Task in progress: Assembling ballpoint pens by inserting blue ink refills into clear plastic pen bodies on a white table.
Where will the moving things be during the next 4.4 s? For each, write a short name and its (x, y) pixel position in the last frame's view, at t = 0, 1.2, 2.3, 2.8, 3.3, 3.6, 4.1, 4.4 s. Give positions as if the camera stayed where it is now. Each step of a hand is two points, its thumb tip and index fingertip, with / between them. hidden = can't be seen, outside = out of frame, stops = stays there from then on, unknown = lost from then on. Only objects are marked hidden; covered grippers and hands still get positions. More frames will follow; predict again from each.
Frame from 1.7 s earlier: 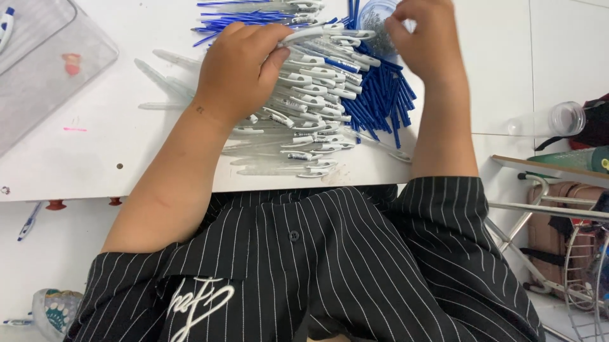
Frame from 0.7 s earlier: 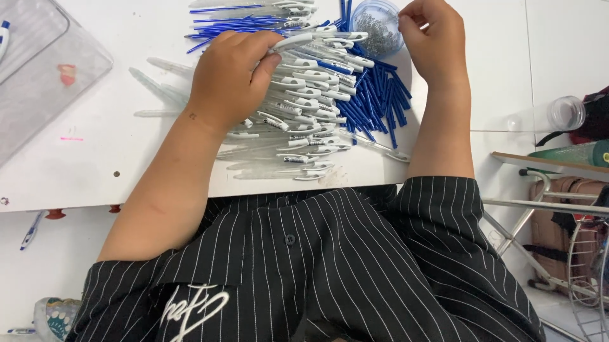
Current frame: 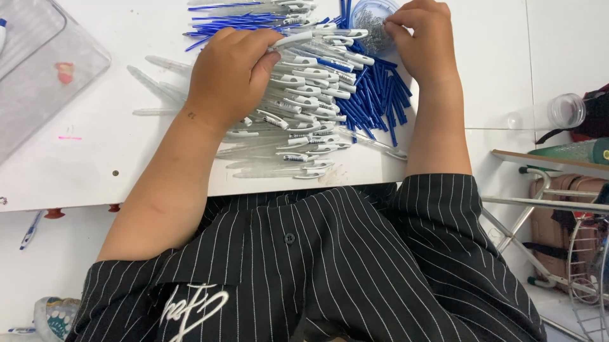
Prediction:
clear pen barrel with white clip: (281, 42) (293, 56) (215, 5) (255, 12) (263, 17) (263, 23) (275, 29) (278, 32)
thin blue ink refill: hidden hidden hidden hidden (266, 13) (265, 22) (273, 31) (275, 36)
left hand: (273, 55)/(279, 41) (285, 66)/(295, 55) (218, 8)/(219, 28) (256, 29)/(257, 8) (261, 34)/(264, 15) (266, 37)/(271, 15) (276, 43)/(279, 35) (278, 45)/(280, 40)
right hand: (389, 23)/(385, 22) (320, 47)/(327, 37) (250, 24)/(242, 21) unknown

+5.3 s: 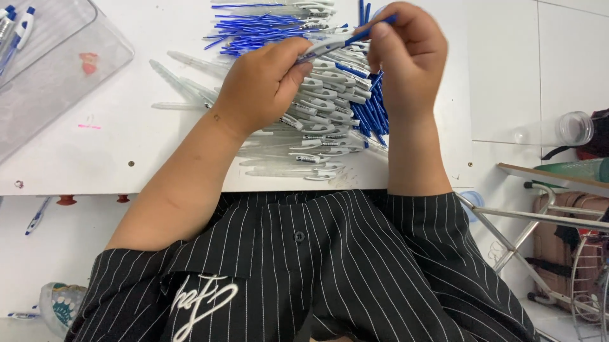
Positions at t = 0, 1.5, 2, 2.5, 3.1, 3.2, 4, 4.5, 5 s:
clear pen barrel with white clip: (309, 53) (309, 61) (307, 58) (306, 58) (42, 37) stops
blue pen plunger: (370, 30) (348, 50) (344, 49) (344, 47) hidden hidden hidden hidden hidden
left hand: (307, 66)/(312, 57) (303, 71)/(307, 63) (305, 69)/(309, 65) (305, 69)/(309, 66) outside/(7, 14) outside/(12, 21) (281, 46)/(292, 30) (282, 49)/(289, 36) (286, 50)/(294, 37)
right hand: (377, 26)/(372, 24) (367, 31)/(359, 66) (359, 38)/(352, 56) (358, 39)/(348, 47) (380, 56)/(378, 53) (356, 68)/(359, 56) (413, 19)/(409, 19) (409, 21)/(397, 23) (398, 22)/(397, 21)

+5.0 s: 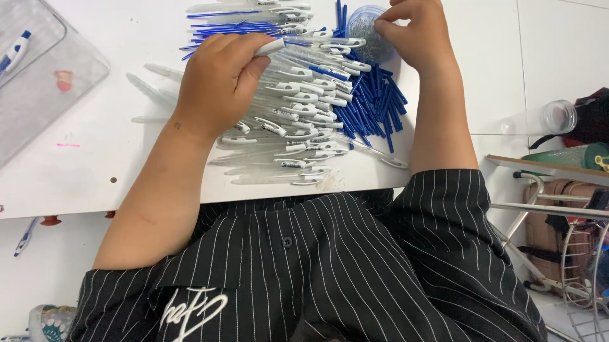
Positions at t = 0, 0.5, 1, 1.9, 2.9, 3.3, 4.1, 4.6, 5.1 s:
clear pen barrel with white clip: (265, 49) (264, 51) (267, 54) (267, 57) (284, 73) (232, 24) (223, 30) (257, 53) (263, 50)
thin blue ink refill: hidden hidden hidden hidden hidden hidden (288, 18) (303, 18) (262, 52)
left hand: (264, 58)/(272, 44) (264, 60)/(271, 46) (267, 62)/(274, 48) (267, 64)/(274, 52) (283, 79)/(292, 68) (240, 34)/(251, 21) (239, 39)/(246, 18) (267, 63)/(276, 42) (268, 59)/(277, 46)
right hand: (376, 24)/(376, 23) (390, 20)/(390, 24) (387, 24)/(382, 20) (386, 19)/(382, 18) (313, 63)/(315, 71) (341, 22)/(345, 37) outside outside (391, 63)/(393, 60)

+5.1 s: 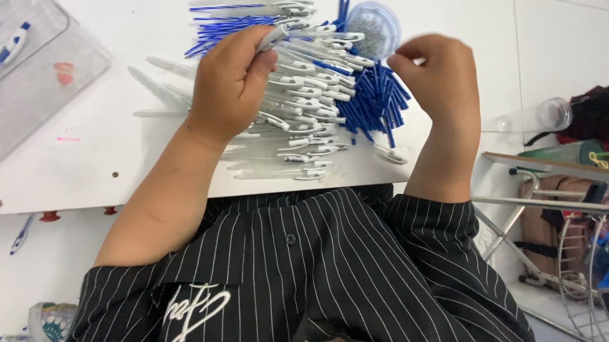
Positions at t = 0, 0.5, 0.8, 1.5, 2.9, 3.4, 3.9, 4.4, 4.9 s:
clear pen barrel with white clip: (266, 42) (276, 42) (281, 45) (280, 58) (275, 69) (239, 40) outside stops
thin blue ink refill: (265, 45) hidden hidden hidden (269, 76) (232, 49) hidden hidden hidden
blue pen plunger: hidden (408, 77) (407, 27) (333, 22) (304, 46) (273, 16) hidden hidden hidden
left hand: (271, 52)/(280, 39) (276, 53)/(282, 38) (284, 58)/(291, 39) (284, 70)/(291, 55) (290, 80)/(277, 77) (246, 50)/(247, 33) unknown
right hand: (392, 57)/(393, 55) (421, 87)/(413, 86) (414, 50)/(404, 21) (332, 28)/(322, 19) (309, 35)/(315, 48) (361, 27)/(345, 10) (437, 37)/(433, 29) (380, 54)/(373, 50) (385, 57)/(379, 51)

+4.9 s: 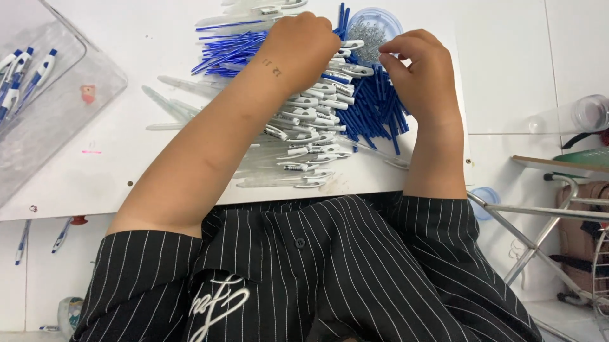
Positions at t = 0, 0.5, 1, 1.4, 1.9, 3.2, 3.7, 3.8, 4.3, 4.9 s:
clear pen barrel with white clip: hidden (214, 32) (216, 25) (217, 20) (219, 13) (243, 20) (245, 22) (246, 23) stops
left hand: (304, 53)/(314, 63) outside/(216, 5) outside/(170, 9) (208, 6)/outside (225, 15)/outside (245, 30)/(245, 23) (246, 33)/(252, 24) (246, 33)/(253, 24) (247, 35)/(254, 28) (249, 37)/(255, 31)
right hand: (385, 57)/(378, 51) (386, 30)/(380, 17) (372, 5)/(368, 7) (395, 25)/(384, 22) (396, 26)/(387, 27) (390, 6)/(389, 10) (395, 35)/(390, 35) (391, 35)/(388, 36) (389, 39)/(391, 39) (396, 38)/(392, 31)

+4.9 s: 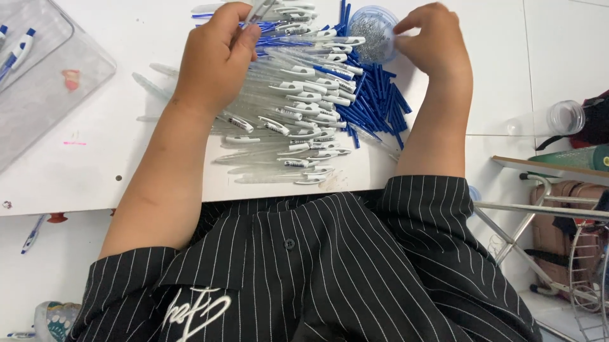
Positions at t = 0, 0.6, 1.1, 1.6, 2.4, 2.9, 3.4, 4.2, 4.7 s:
clear pen barrel with white clip: (253, 17) (257, 18) (258, 19) (268, 21) (279, 33) (275, 34) (200, 2) (245, 6) (267, 23)
small metal spring: hidden hidden hidden hidden (315, 9) (306, 16) hidden hidden hidden
thin blue ink refill: hidden hidden hidden hidden hidden hidden hidden outside (351, 4)
left hand: (254, 29)/(259, 24) (256, 32)/(262, 26) (256, 33)/(263, 26) (266, 38)/(275, 31) (276, 46)/(288, 40) (271, 46)/(279, 46) outside/(223, 28) (242, 19)/(245, 11) (260, 38)/(268, 42)
right hand: (395, 39)/(391, 32) (393, 27)/(396, 32) (400, 26)/(392, 27) unknown

